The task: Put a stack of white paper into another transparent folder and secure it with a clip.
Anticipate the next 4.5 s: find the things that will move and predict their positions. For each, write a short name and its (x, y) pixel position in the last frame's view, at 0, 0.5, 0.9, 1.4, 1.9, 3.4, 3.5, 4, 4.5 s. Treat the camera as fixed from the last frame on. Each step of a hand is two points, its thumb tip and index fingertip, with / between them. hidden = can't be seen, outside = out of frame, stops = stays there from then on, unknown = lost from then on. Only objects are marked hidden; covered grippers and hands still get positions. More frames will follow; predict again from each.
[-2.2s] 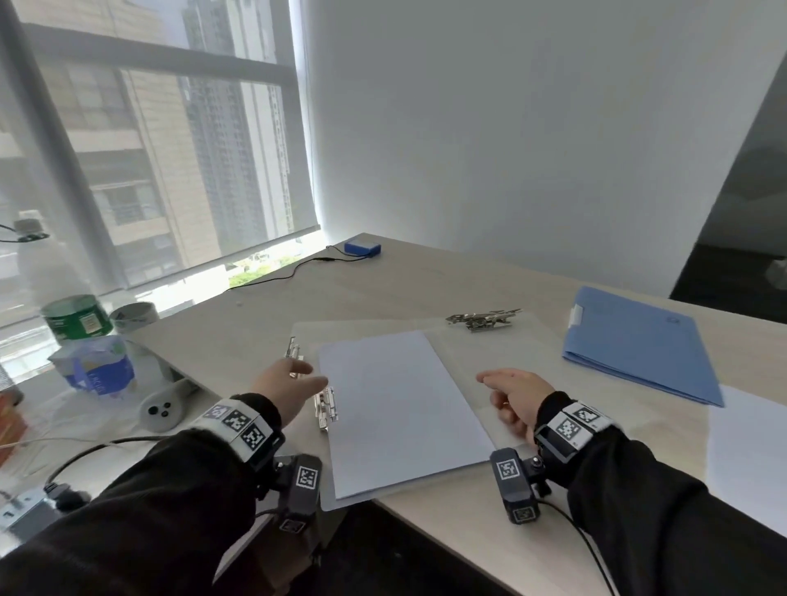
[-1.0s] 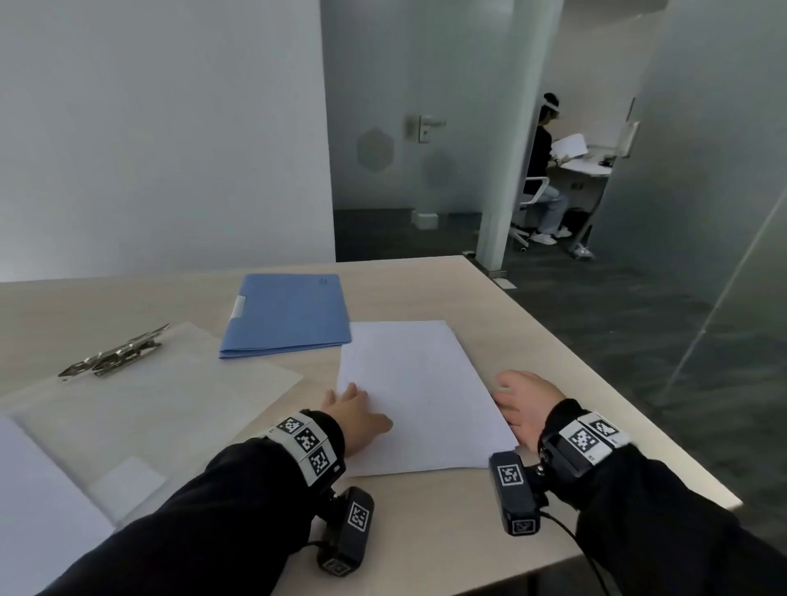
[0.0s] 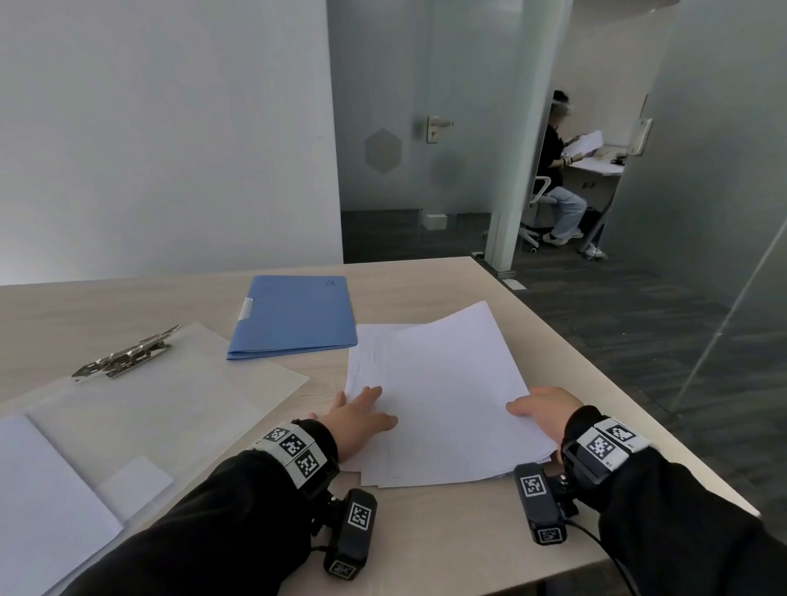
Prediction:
stack of white paper: (445, 399) (461, 364) (451, 320) (481, 338) (427, 340) (198, 454) (194, 494) (192, 528) (196, 521)
transparent clip folder with red label: (117, 442) (117, 442) (117, 442) (117, 442) (80, 427) (44, 536) stops
left hand: (394, 418)/(381, 386) (385, 381)/(365, 364) (383, 334)/(399, 329) (409, 364)/(424, 355) (253, 385)/(261, 363) (87, 453)/(105, 452) (83, 488)/(97, 481) (82, 530)/(76, 520) (92, 520)/(86, 515)
right hand: (507, 411)/(506, 411) (524, 387)/(520, 389) (513, 377)/(504, 365) (506, 388)/(503, 375) (460, 372)/(452, 369) (259, 411)/(251, 423) (278, 416)/(271, 430) (286, 451)/(285, 466) (286, 437)/(288, 452)

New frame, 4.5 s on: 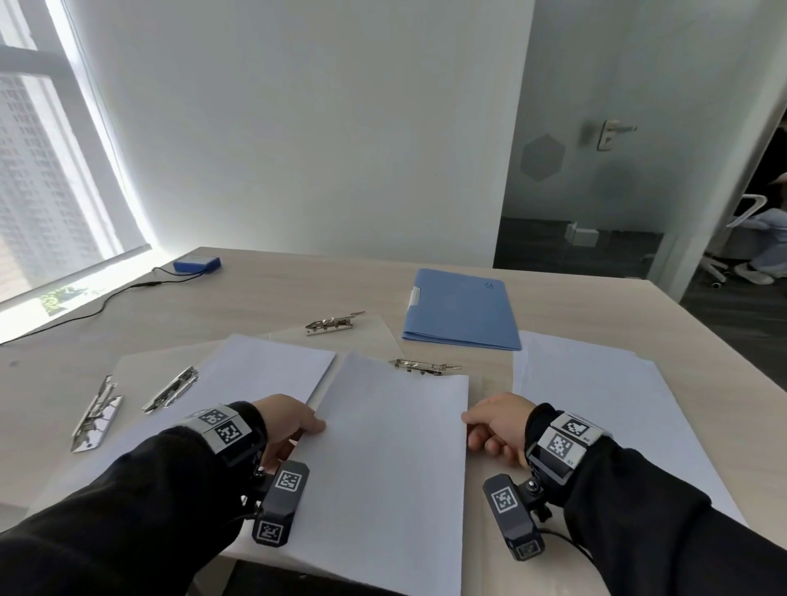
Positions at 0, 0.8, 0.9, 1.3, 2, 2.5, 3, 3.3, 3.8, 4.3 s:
stack of white paper: (384, 465) (385, 464) (385, 464) (385, 464) (385, 464) (385, 464) (385, 464) (385, 464) (385, 448) (428, 361)
transparent clip folder with red label: (304, 424) (304, 424) (304, 424) (304, 424) (304, 424) (304, 424) (304, 424) (304, 424) (308, 432) (357, 361)
left hand: (321, 435)/(316, 430) (323, 393)/(324, 398) (320, 394)/(324, 397) (314, 399)/(322, 396) (312, 399)/(320, 395) (313, 401)/(321, 395) (314, 401)/(322, 396) (315, 401)/(323, 398) (320, 399)/(327, 403) (338, 355)/(357, 355)
right hand: (464, 418)/(466, 432) (473, 401)/(472, 409) (474, 397)/(474, 406) (478, 362)/(475, 363) (409, 357)/(399, 357) (415, 392)/(392, 352) (452, 362)/(444, 353) (484, 383)/(474, 377) (455, 424)/(445, 433) (503, 370)/(483, 347)

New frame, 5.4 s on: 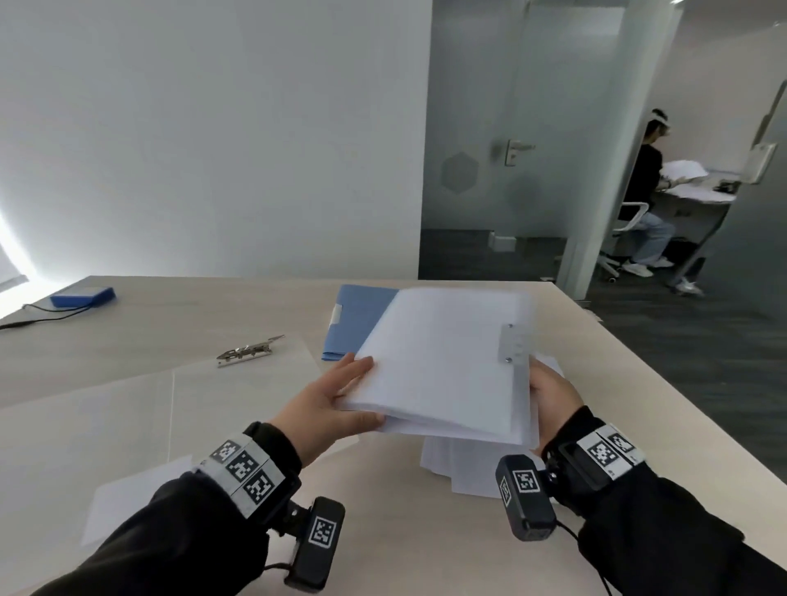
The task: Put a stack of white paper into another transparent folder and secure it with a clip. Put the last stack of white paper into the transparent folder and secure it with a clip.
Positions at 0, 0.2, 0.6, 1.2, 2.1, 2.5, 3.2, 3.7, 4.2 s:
stack of white paper: (449, 366) (456, 366) (437, 347) (375, 318) stops
transparent clip folder with red label: (449, 362) (456, 362) (438, 344) (375, 316) stops
stack of white paper: (473, 461) (473, 461) (473, 461) (473, 461) (473, 461) (528, 443) (553, 441) (560, 419) (577, 372)
left hand: (385, 415)/(374, 355) (376, 367)/(372, 358) (368, 351)/(373, 351) (334, 322)/(328, 328) (477, 443)/(459, 408) (477, 446)/(464, 410) (481, 445)/(459, 407) (464, 413)/(452, 390) (490, 370)/(507, 365)
right hand: (509, 360)/(491, 352) (522, 362)/(501, 358) (523, 363)/(510, 360) (566, 389)/(551, 389) (610, 434)/(598, 431) (590, 434)/(586, 439) (611, 439)/(602, 437) (617, 410)/(605, 405) (635, 385)/(626, 369)

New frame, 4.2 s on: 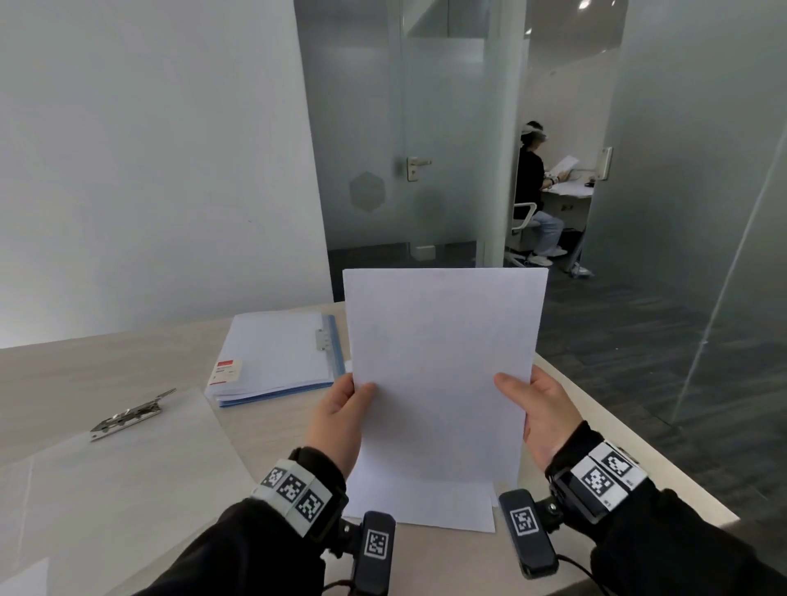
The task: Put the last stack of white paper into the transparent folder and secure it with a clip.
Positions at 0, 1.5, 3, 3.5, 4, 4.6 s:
stack of white paper: (439, 375) outside outside outside stops
left hand: (371, 387)/(385, 380) outside outside outside outside outside
right hand: (496, 376)/(487, 363) (73, 510)/(58, 518) outside outside stops

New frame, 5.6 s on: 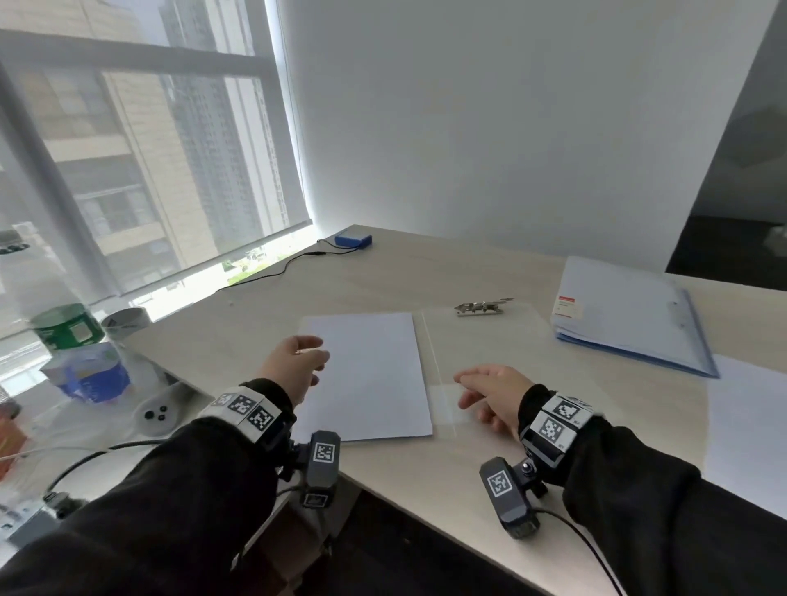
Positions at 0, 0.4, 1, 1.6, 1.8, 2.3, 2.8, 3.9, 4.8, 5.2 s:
stack of white paper: (750, 430) (750, 430) (750, 430) outside outside outside outside outside outside outside
left hand: (324, 352)/(324, 342) (552, 387)/(550, 365) (767, 446)/(738, 429) outside outside outside outside outside (760, 422)/(776, 402) (715, 367)/(721, 384)
right hand: (460, 377)/(455, 380) (637, 409)/(622, 413) outside outside outside outside outside outside outside outside

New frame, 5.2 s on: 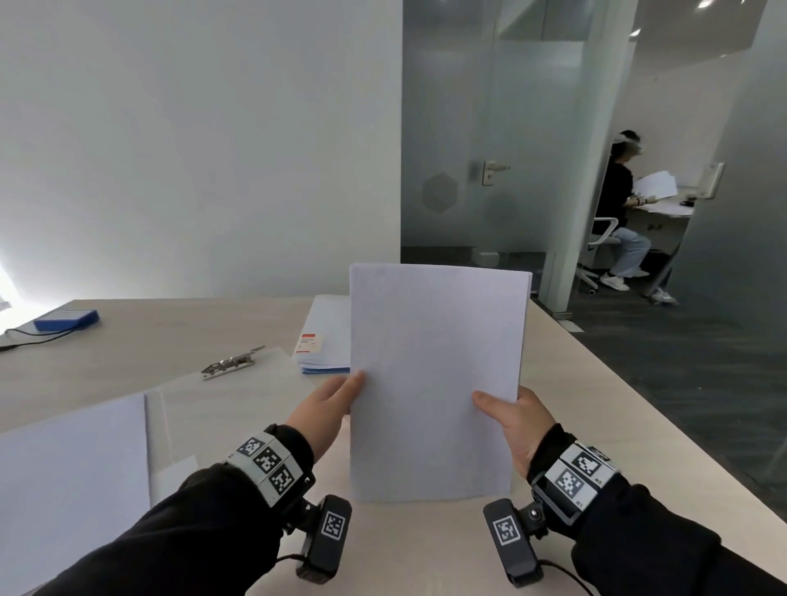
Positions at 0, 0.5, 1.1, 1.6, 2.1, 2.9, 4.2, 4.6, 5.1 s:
stack of white paper: (435, 381) (374, 377) (245, 471) (234, 473) (238, 465) (232, 470) stops
transparent clip folder: (178, 436) (160, 447) (109, 470) stops
left hand: (362, 370)/(374, 380) (240, 453)/(243, 475) (163, 456)/(168, 457) (153, 461)/(152, 464) (164, 439)/(165, 450) (152, 436)/(158, 436) (154, 433)/(160, 434) (156, 432)/(160, 434) (161, 435)/(162, 443)
right hand: (471, 395)/(465, 389) (407, 390)/(401, 388) (314, 428)/(306, 432) (302, 426)/(297, 432) (307, 403)/(299, 406) (304, 381)/(302, 384) (224, 399)/(222, 388) (248, 386)/(247, 374) (319, 385)/(317, 388)

